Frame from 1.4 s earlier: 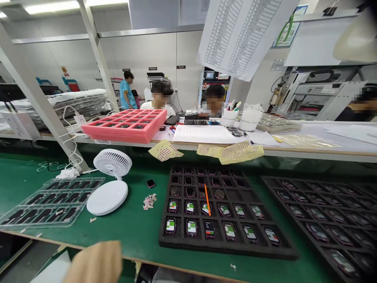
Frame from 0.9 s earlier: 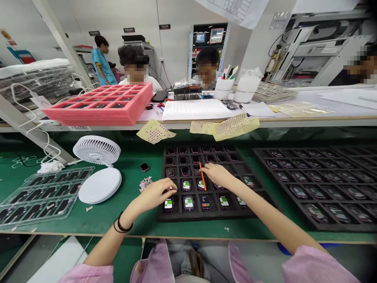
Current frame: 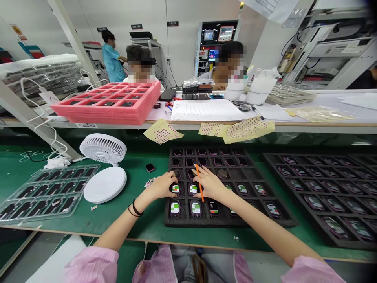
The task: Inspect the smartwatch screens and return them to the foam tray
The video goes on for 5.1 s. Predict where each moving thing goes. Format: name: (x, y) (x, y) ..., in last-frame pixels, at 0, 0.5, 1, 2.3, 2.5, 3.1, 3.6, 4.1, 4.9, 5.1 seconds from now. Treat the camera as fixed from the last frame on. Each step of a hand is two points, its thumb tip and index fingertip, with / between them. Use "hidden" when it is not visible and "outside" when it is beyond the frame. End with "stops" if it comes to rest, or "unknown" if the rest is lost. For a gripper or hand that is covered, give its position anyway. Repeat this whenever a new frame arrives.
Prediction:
orange stylus: (200, 182) (204, 177) (213, 169) hidden hidden hidden hidden hidden hidden hidden
purple smartwatch: (175, 189) (174, 187) (190, 171) (190, 178) stops
purple smartwatch: (193, 189) (197, 182) (211, 167) (208, 173) stops
left hand: (174, 194)/(177, 185) (176, 194)/(176, 183) (197, 177)/(192, 165) (194, 175)/(194, 171) (195, 177)/(194, 171) (195, 177)/(196, 172) (194, 175)/(195, 172) (192, 175)/(194, 170) (196, 180)/(194, 170) (196, 180)/(194, 170)
right hand: (196, 197)/(195, 183) (198, 190)/(195, 178) (208, 176)/(208, 162) (210, 172)/(206, 167) (211, 171)/(206, 167) (212, 170)/(207, 168) (212, 170)/(207, 168) (211, 171)/(207, 167) (208, 177)/(205, 168) (209, 175)/(206, 169)

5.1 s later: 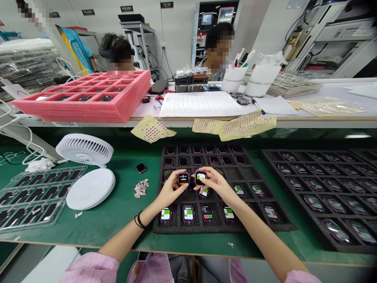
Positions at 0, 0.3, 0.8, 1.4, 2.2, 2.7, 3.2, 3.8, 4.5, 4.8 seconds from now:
right hand: (201, 179)/(199, 172) (201, 179)/(199, 172) (200, 179)/(198, 173) (201, 177)/(199, 172) (201, 178)/(197, 172) (202, 176)/(199, 173) (200, 180)/(199, 171) (205, 171)/(205, 172) (205, 172)/(202, 169) (203, 177)/(202, 169)

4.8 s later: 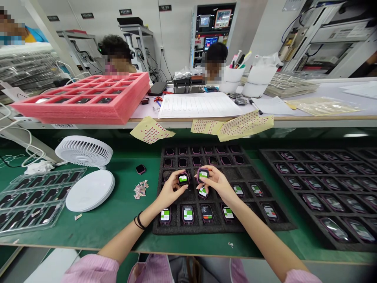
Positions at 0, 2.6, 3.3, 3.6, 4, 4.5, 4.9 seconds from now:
orange stylus: hidden hidden (242, 157) (241, 159) (257, 159) (253, 165) (255, 164)
purple smartwatch: (183, 179) (199, 156) (195, 157) (196, 158) (199, 160) (200, 162) (201, 164)
purple smartwatch: (203, 175) (206, 154) (201, 155) (202, 156) (205, 158) (206, 161) (208, 162)
left hand: (188, 185)/(185, 171) (202, 165)/(206, 149) (202, 166)/(202, 145) (202, 166)/(204, 146) (205, 169)/(206, 149) (204, 170)/(206, 152) (206, 173)/(209, 153)
right hand: (202, 177)/(202, 169) (206, 165)/(201, 146) (284, 158)/(250, 165) (280, 156)/(249, 166) (248, 153)/(230, 161) (239, 158)/(225, 163) (240, 157)/(226, 166)

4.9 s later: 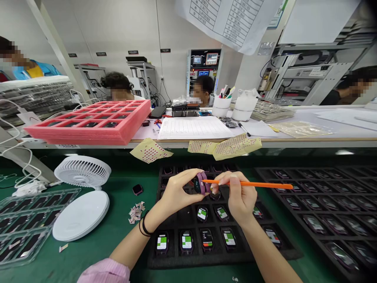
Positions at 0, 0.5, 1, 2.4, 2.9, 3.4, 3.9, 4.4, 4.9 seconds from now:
orange stylus: (246, 184) (256, 192) (217, 174) (220, 184) (207, 186) (219, 190) (325, 247) (303, 246) (227, 205)
purple smartwatch: (199, 184) (195, 177) (191, 175) (194, 182) (189, 176) (200, 182) hidden hidden hidden
purple smartwatch: (205, 182) (201, 176) (195, 170) (197, 176) (193, 170) (204, 177) hidden hidden hidden
left hand: (204, 193)/(206, 174) (204, 185)/(201, 170) (190, 167)/(197, 171) (196, 177)/(198, 177) (190, 168)/(195, 172) (201, 174)/(206, 178) (238, 197)/(232, 191) (249, 190)/(241, 187) (198, 219)/(204, 207)
right hand: (232, 178)/(221, 187) (235, 180)/(222, 178) (207, 174)/(198, 168) (212, 182)/(199, 175) (194, 184)/(196, 171) (206, 186)/(209, 174) (302, 231)/(306, 215) (286, 232)/(278, 218) (223, 208)/(219, 203)

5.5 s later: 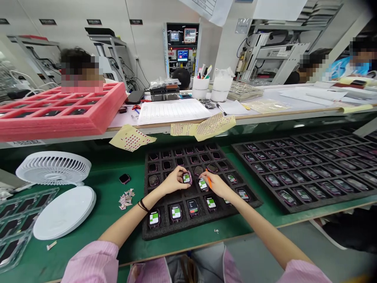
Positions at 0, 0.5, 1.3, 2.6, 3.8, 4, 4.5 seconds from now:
orange stylus: (209, 179) (201, 155) (194, 153) stops
purple smartwatch: (186, 178) (178, 161) (169, 158) (169, 154) (170, 156) stops
purple smartwatch: (203, 184) (189, 158) (181, 157) (182, 155) (182, 156) (184, 158) (186, 158)
left hand: (190, 187)/(187, 174) (180, 161)/(181, 153) (175, 157)/(174, 153) (173, 159)/(171, 146) (175, 160)/(172, 149) (173, 156)/(172, 153) (174, 157)/(174, 153)
right hand: (201, 175)/(199, 179) (189, 158)/(186, 153) (183, 154)/(179, 151) (184, 157)/(180, 150) (181, 162)/(180, 151) (182, 156)/(181, 152) (183, 154)/(182, 153)

